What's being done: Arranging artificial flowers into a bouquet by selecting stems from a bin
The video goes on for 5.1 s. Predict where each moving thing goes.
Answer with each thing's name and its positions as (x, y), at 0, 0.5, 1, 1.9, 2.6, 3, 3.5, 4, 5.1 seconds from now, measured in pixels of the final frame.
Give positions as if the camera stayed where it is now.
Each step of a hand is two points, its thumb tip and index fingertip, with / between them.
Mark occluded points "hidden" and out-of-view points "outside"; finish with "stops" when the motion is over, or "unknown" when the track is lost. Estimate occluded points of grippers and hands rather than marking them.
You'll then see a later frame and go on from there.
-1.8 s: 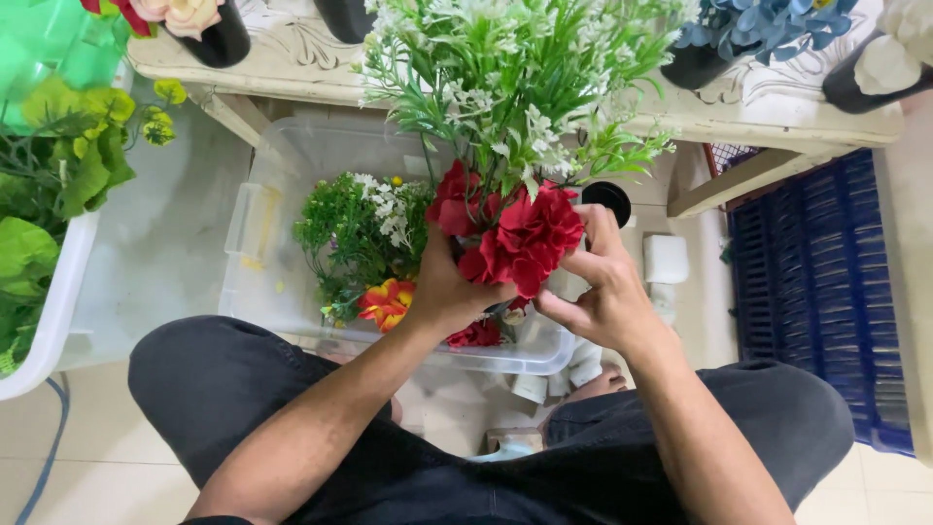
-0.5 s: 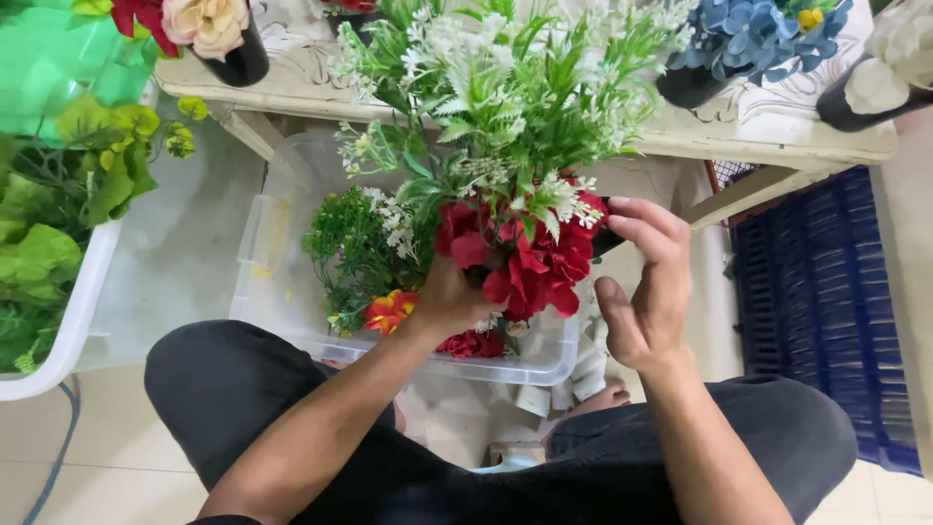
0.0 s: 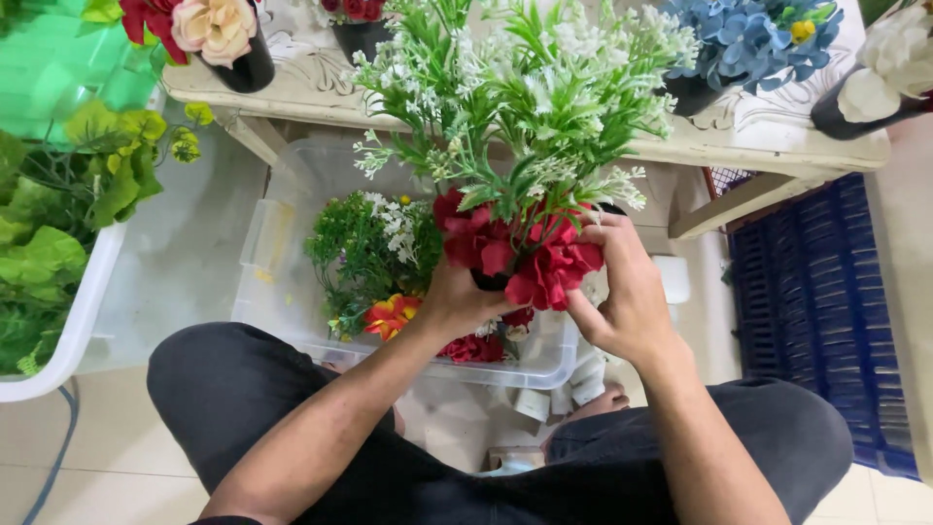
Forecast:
potted red and white flower bouquet: (513, 172) (507, 183) (514, 176) (508, 180) (521, 174) (517, 177) (517, 161) (494, 165) (508, 184)
left hand: (546, 285)/(514, 274) (545, 302)/(522, 273) (536, 295)/(518, 255) (541, 306)/(519, 269) (519, 307)/(506, 263) (525, 301)/(514, 256) (521, 297)/(508, 242) (523, 298)/(513, 250) (494, 319)/(486, 294)
right hand: (561, 276)/(575, 239) (568, 274)/(567, 229) (531, 270)/(535, 254) (548, 273)/(567, 230) (590, 291)/(585, 226) (527, 299)/(532, 266) (542, 278)/(531, 268) (541, 286)/(556, 252) (583, 261)/(572, 240)

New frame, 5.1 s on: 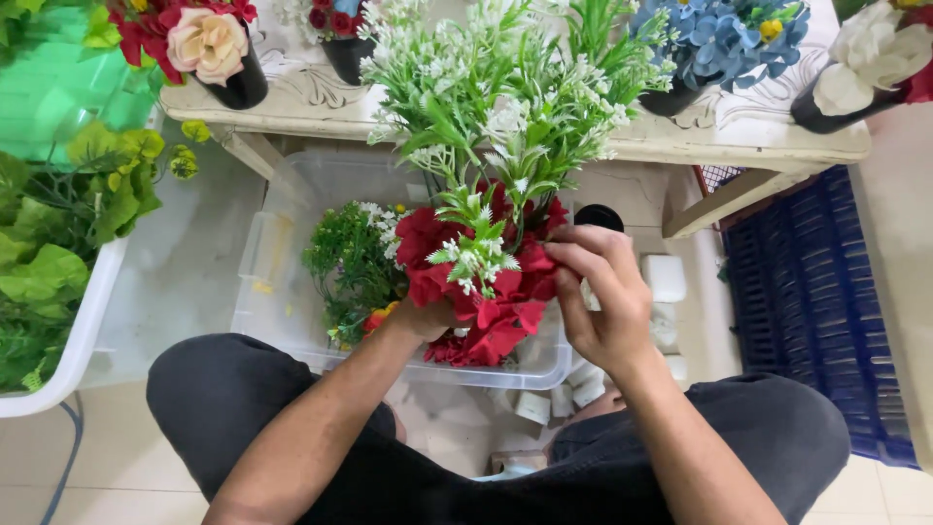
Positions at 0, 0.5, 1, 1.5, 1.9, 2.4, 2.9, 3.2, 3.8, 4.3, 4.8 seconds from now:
potted red and white flower bouquet: (493, 190) (483, 170) (505, 185) (504, 177) (488, 170) (464, 162) (445, 160) (453, 162) (450, 161) (458, 163) (433, 158)
left hand: (486, 322)/(477, 297) (494, 296)/(494, 261) (493, 306)/(479, 275) (499, 302)/(478, 253) (505, 276)/(485, 234) (483, 261)/(468, 211) (445, 246)/(439, 231) (446, 251)/(433, 229) (454, 277)/(429, 228) (460, 285)/(429, 234) (455, 285)/(429, 245)
right hand: (564, 261)/(553, 241) (566, 259)/(564, 247) (562, 279)/(550, 278) (558, 269)/(548, 264) (532, 282)/(532, 257) (507, 291)/(498, 286) (476, 294)/(471, 286) (460, 340)/(448, 327) (487, 318)/(478, 311) (469, 308)/(465, 304) (473, 318)/(474, 312)

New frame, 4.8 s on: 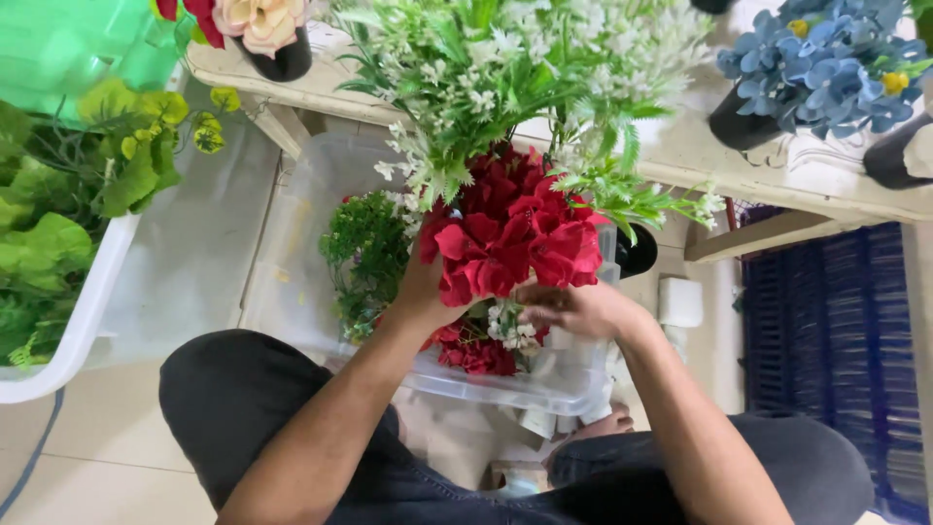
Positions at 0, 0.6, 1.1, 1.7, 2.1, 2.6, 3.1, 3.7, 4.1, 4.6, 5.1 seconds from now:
potted red and white flower bouquet: (513, 149) (536, 168) (581, 196) (592, 206) (590, 199) (588, 199) (571, 185) (522, 156) (494, 144) (488, 135) (505, 141)
yellow rosebud sprig: hidden (685, 297) (648, 269) (635, 267) (615, 275) (585, 262) (561, 252) (501, 203) (486, 196) (472, 184) (488, 192)
left hand: (514, 284)/(493, 238) (547, 307)/(535, 244) (560, 332)/(522, 229) (569, 334)/(536, 233) (567, 332)/(539, 237) (565, 324)/(540, 235) (564, 319)/(526, 233) (517, 268)/(492, 206) (488, 270)/(467, 198) (488, 254)/(473, 204) (484, 267)/(484, 237)
right hand: (522, 319)/(521, 312) (687, 312)/(754, 304) (645, 280)/(676, 270) (631, 276)/(652, 267) (619, 280)/(632, 269) (598, 285)/(604, 282) (659, 269)/(650, 264) (553, 260)/(565, 284) (506, 247)/(516, 265) (517, 307)/(524, 318) (510, 257)/(516, 264)

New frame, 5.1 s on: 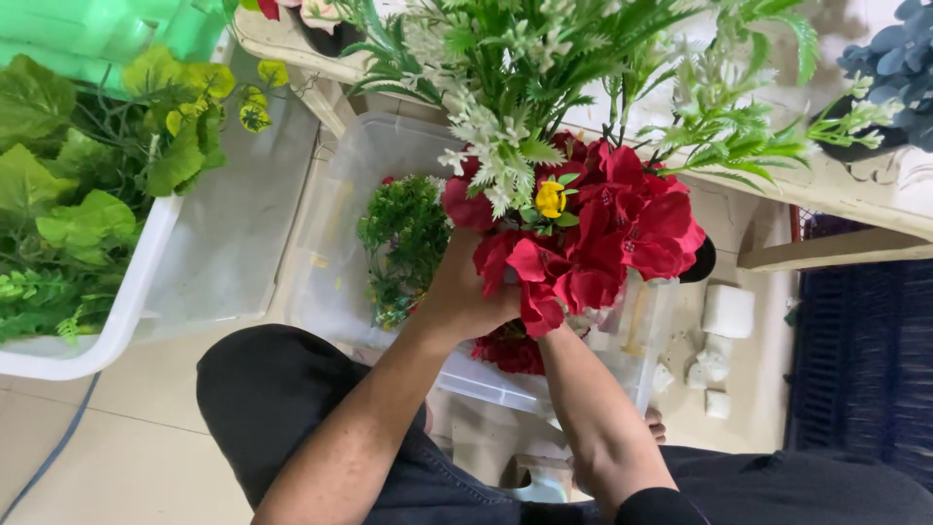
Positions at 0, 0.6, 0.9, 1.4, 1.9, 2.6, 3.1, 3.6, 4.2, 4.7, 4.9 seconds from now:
potted red and white flower bouquet: (571, 146) (570, 140) (601, 151) (587, 184) (599, 191) (598, 182) (597, 190) (613, 202) stops
yellow rosebud sprig: (550, 201) (543, 193) (571, 232) (574, 271) (577, 268) (582, 263) (587, 269) (601, 283) (602, 283) stops
yellow rosebud sprig: hidden hidden hidden outside outside (882, 313) (834, 331) (843, 317) (731, 305) (709, 298) (713, 297)
left hand: (541, 282)/(542, 250) (552, 271)/(549, 226) (576, 288)/(568, 261) (552, 321)/(561, 280) (558, 319)/(565, 281) (565, 320)/(571, 286) (572, 320)/(574, 289) (580, 329)/(582, 300) (586, 330)/(585, 305) (592, 330)/(588, 309) (595, 332)/(590, 313)
right hand: (553, 263)/(558, 271) (591, 264)/(594, 267) (671, 293)/(676, 273) outside outside (921, 331)/(922, 305) (789, 348)/(864, 328) (803, 310)/(842, 339) (710, 318)/(705, 310) (713, 305)/(711, 289) (716, 303)/(724, 292)

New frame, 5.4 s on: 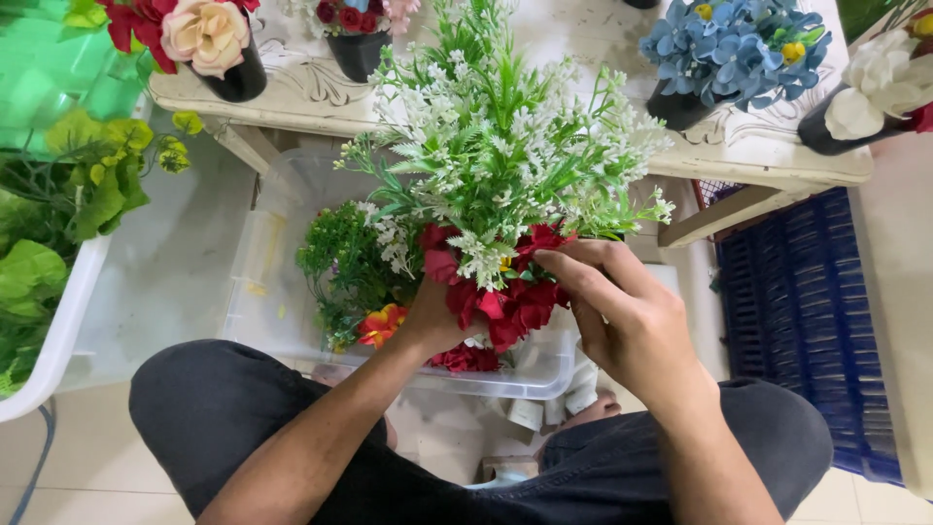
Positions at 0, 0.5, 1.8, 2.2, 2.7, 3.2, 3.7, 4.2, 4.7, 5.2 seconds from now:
yellow rosebud sprig: (504, 264) (505, 270) (486, 252) (502, 262) (498, 262) (490, 253) (483, 243) (504, 264) (496, 252) (494, 250)
yellow rosebud sprig: (545, 265) (565, 263) (529, 244) (546, 256) (551, 270) (539, 258) (516, 232) (533, 253) (555, 276) (561, 272)
left hand: (500, 311)/(492, 297) (502, 312)/(492, 302) (506, 312)/(492, 297) (511, 314)/(498, 297) (513, 314)/(502, 293) (502, 317)/(502, 292) (502, 308)/(493, 291) (500, 322)/(499, 279) (518, 328)/(509, 289) (505, 316)/(499, 298)
right hand: (571, 269)/(545, 264) (567, 271)/(541, 272) (567, 274)/(554, 239) (545, 270)/(547, 236) (554, 271)/(543, 256) (543, 277)/(536, 244) (568, 270)/(553, 261) (533, 283)/(553, 247) (545, 282)/(550, 269) (553, 272)/(561, 265)

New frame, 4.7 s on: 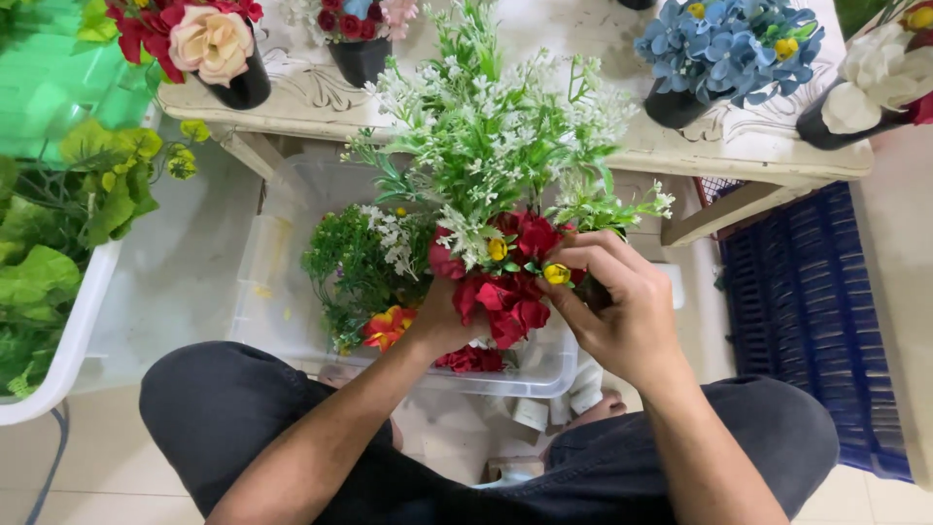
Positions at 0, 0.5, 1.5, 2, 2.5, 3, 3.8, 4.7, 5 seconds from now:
potted red and white flower bouquet: (496, 190) (496, 188) (496, 185) (507, 192) (486, 178) (488, 177) (491, 180) (488, 168) (504, 147)
yellow rosebud sprig: (497, 251) (495, 249) (493, 246) (504, 260) (482, 234) (484, 233) (488, 234) (484, 224) (499, 205)
yellow rosebud sprig: (554, 273) (559, 268) (530, 242) (550, 266) (567, 269) (570, 268) (605, 265) (633, 259) (665, 240)
left hand: (519, 325)/(511, 287) (507, 314)/(500, 297) (505, 317)/(500, 285) (499, 316)/(501, 281) (503, 305)/(497, 274) (502, 307)/(498, 264) (504, 309)/(501, 266) (500, 302)/(485, 238) (513, 286)/(507, 221)
right hand: (544, 279)/(549, 266) (551, 269)/(559, 261) (559, 272)/(565, 237) (550, 270)/(560, 260) (577, 269)/(572, 250) (574, 268)/(574, 254) (624, 269)/(633, 259) (615, 281)/(617, 269) (649, 266)/(645, 215)

